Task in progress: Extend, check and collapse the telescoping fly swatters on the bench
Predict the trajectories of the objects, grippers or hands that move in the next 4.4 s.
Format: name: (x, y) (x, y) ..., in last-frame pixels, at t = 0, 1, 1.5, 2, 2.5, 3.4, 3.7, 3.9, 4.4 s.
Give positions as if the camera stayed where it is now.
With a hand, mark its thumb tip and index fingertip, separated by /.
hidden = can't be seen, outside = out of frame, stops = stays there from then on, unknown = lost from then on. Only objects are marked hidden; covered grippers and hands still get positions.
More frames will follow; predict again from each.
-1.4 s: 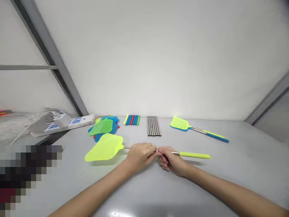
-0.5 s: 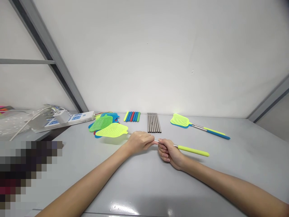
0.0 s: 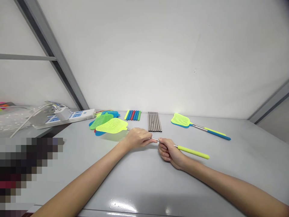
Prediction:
lime-yellow telescoping fly swatter: (153, 139) (154, 142) (150, 141) (150, 142) (148, 143) (148, 143) (147, 142) (147, 142) (150, 141)
left hand: (156, 142)/(146, 140) (156, 143)/(146, 144) (158, 145)/(152, 145) (158, 145)/(153, 147) (159, 145)/(154, 149) (159, 145)/(151, 148) (158, 145)/(151, 148) (158, 144)/(151, 148) (156, 143)/(149, 144)

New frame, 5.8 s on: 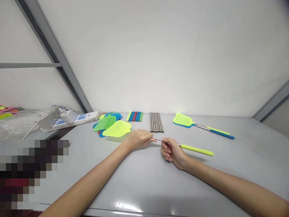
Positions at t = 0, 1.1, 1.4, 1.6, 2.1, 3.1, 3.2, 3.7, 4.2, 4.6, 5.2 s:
lime-yellow telescoping fly swatter: (157, 139) (158, 140) (160, 142) (159, 142) (159, 142) (156, 141) (153, 141) (145, 136) (139, 147) stops
left hand: (155, 140)/(148, 140) (155, 141)/(147, 141) (156, 142)/(149, 144) (157, 143)/(151, 144) (157, 144)/(154, 144) (157, 144)/(155, 144) (158, 144)/(155, 144) (165, 155)/(169, 154) (163, 144)/(166, 156) (161, 143)/(165, 161) (162, 143)/(165, 159)
right hand: (163, 138)/(167, 147) (164, 138)/(168, 149) (165, 140)/(169, 150) (165, 140)/(169, 150) (165, 140)/(170, 150) (166, 140)/(170, 150) (166, 139)/(170, 150) (169, 136)/(172, 148) (167, 142)/(170, 153) (163, 145)/(170, 158) (162, 141)/(169, 156)

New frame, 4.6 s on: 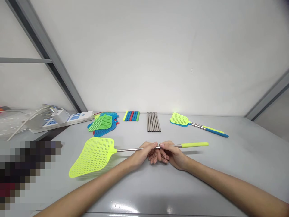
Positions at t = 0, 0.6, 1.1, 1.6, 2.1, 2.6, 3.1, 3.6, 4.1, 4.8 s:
lime-yellow telescoping fly swatter: (139, 149) (138, 147) (137, 147) (137, 145) (137, 146) (137, 146) (137, 145) (137, 146) (137, 145) (138, 142)
left hand: (158, 143)/(162, 161) (159, 142)/(162, 159) (159, 140)/(160, 159) (158, 141)/(149, 157) (158, 141)/(147, 156) (157, 141)/(148, 156) (157, 141)/(150, 158) (158, 141)/(150, 158) (157, 141)/(150, 158) (155, 140)/(146, 148)
right hand: (160, 144)/(167, 158) (159, 141)/(166, 156) (160, 140)/(165, 155) (158, 141)/(168, 151) (158, 141)/(168, 151) (159, 141)/(168, 151) (159, 141)/(166, 153) (159, 141)/(166, 153) (159, 141)/(166, 153) (160, 141)/(170, 148)

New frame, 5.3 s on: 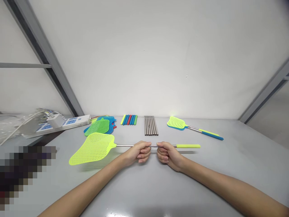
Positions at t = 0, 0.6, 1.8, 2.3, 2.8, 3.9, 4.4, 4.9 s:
lime-yellow telescoping fly swatter: (135, 146) (133, 145) (132, 152) (131, 151) (135, 150) (131, 150) (134, 149) (134, 149)
left hand: (152, 143)/(141, 152) (150, 142)/(138, 151) (158, 148)/(150, 161) (156, 146)/(151, 160) (157, 148)/(154, 160) (155, 145)/(147, 159) (155, 145)/(149, 156) (156, 145)/(152, 154)
right hand: (157, 144)/(168, 151) (158, 144)/(168, 151) (157, 145)/(163, 163) (157, 144)/(163, 159) stops

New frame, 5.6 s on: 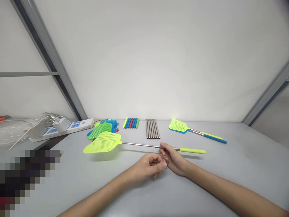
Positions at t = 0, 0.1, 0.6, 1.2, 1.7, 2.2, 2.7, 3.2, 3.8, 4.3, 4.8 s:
lime-yellow telescoping fly swatter: (144, 145) (144, 147) (142, 151) (143, 151) (152, 146) (152, 146) (151, 145) (146, 147) (145, 147) (143, 149) (141, 149)
left hand: (167, 164)/(162, 171) (167, 167)/(164, 172) (155, 155)/(163, 151) (152, 154)/(154, 156) (151, 148)/(152, 150) (151, 146)/(149, 148) (150, 145)/(146, 146) (151, 149)/(148, 151) (154, 151)/(152, 151) (155, 152)/(155, 151) (154, 150)/(155, 151)
right hand: (162, 142)/(164, 155) (162, 142)/(165, 157) (162, 143)/(164, 159) (158, 147)/(165, 158) (158, 145)/(166, 154) (158, 146)/(166, 154) (158, 145)/(165, 154) (159, 146)/(166, 157) stops

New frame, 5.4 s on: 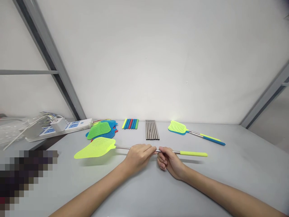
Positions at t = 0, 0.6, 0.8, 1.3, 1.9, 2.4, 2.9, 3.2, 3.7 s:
lime-yellow telescoping fly swatter: (141, 150) (140, 151) (140, 151) (139, 152) (138, 152) (139, 153) (140, 152) (144, 148) (149, 147)
left hand: (154, 152)/(154, 152) (155, 155)/(153, 155) (156, 155)/(153, 156) (156, 155)/(153, 156) (156, 155)/(152, 157) (154, 155)/(155, 156) (155, 153)/(151, 156) (154, 150)/(149, 153) (152, 148)/(147, 149)

